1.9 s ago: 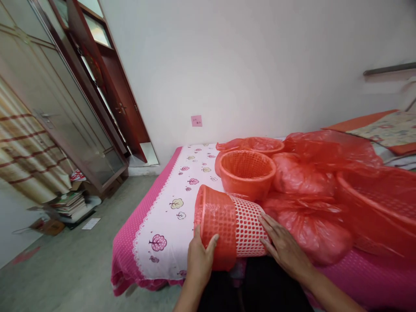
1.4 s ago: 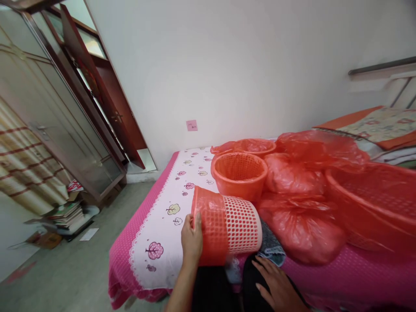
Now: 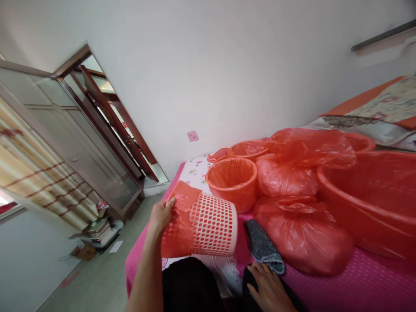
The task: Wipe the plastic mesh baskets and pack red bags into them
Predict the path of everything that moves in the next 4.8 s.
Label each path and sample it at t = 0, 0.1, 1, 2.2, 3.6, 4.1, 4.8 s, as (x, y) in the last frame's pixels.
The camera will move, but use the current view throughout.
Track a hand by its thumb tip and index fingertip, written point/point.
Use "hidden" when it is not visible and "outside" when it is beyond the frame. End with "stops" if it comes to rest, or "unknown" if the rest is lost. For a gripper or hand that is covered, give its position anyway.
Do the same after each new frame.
pink mesh basket lined with a red bag: (198, 223) (192, 220) (191, 232) (186, 227) (190, 227) stops
left hand: (178, 198)/(175, 210) (173, 195)/(170, 207) (162, 205)/(163, 218) (177, 214)/(176, 220) (182, 213)/(180, 223) stops

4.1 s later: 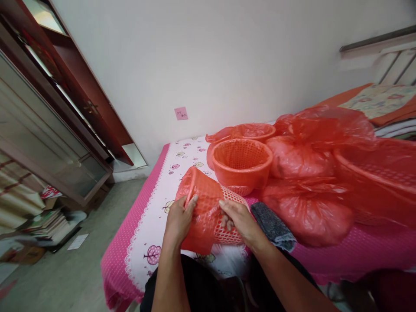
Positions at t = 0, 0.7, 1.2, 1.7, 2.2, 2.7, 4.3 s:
pink mesh basket lined with a red bag: (209, 213) (211, 212) (212, 213) (212, 214) (215, 222) (212, 220) (207, 222)
left hand: (197, 195)/(191, 210) (200, 194)/(192, 208) (200, 199)/(192, 212) (202, 202)/(192, 213) (186, 204)/(179, 217) (189, 207)/(183, 220) (192, 205)/(181, 218)
right hand: (217, 203)/(221, 213) (226, 198)/(225, 206) (225, 199)/(227, 206) (231, 202)/(230, 209) (250, 202)/(247, 202) (246, 206)/(242, 207) (237, 212)/(234, 210)

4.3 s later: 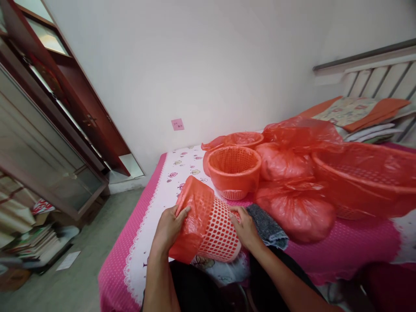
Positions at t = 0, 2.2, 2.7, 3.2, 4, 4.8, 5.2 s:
pink mesh basket lined with a red bag: (205, 223) (206, 230) (201, 233) (208, 231) (208, 231) (215, 233) (216, 234)
right hand: (232, 213)/(230, 211) (243, 218)/(242, 195) (242, 219)/(240, 195) (243, 216)/(242, 193) (243, 215)/(241, 194) (200, 184)/(199, 185) (193, 188)/(192, 177)

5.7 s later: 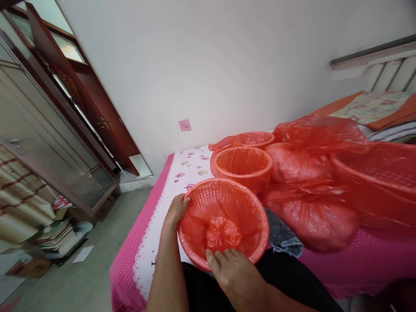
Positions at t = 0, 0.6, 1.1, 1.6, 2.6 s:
pink mesh basket lined with a red bag: (223, 225) (222, 232) (222, 232) (224, 236) (213, 231)
left hand: (191, 198)/(190, 203) (191, 198)/(190, 204) (192, 197)/(191, 201) (192, 202)/(189, 208) (182, 203)/(182, 202)
right hand: (216, 268)/(206, 252) (271, 208)/(268, 206) (259, 216)/(262, 221) (264, 219)/(266, 224) (264, 218)/(262, 223)

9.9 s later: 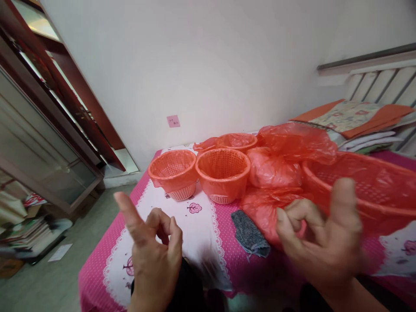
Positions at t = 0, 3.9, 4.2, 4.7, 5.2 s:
pink mesh basket lined with a red bag: (174, 174) (150, 180) (153, 206) (190, 244) (198, 243)
left hand: (177, 218)/(123, 193) (149, 202)/(143, 193) (141, 233)/(138, 219) (157, 239)/(155, 232) (165, 230)/(163, 223)
right hand: (273, 207)/(317, 170) (227, 259)/(228, 260) (226, 254)/(228, 258) (239, 221)/(223, 229) (244, 215)/(233, 217)

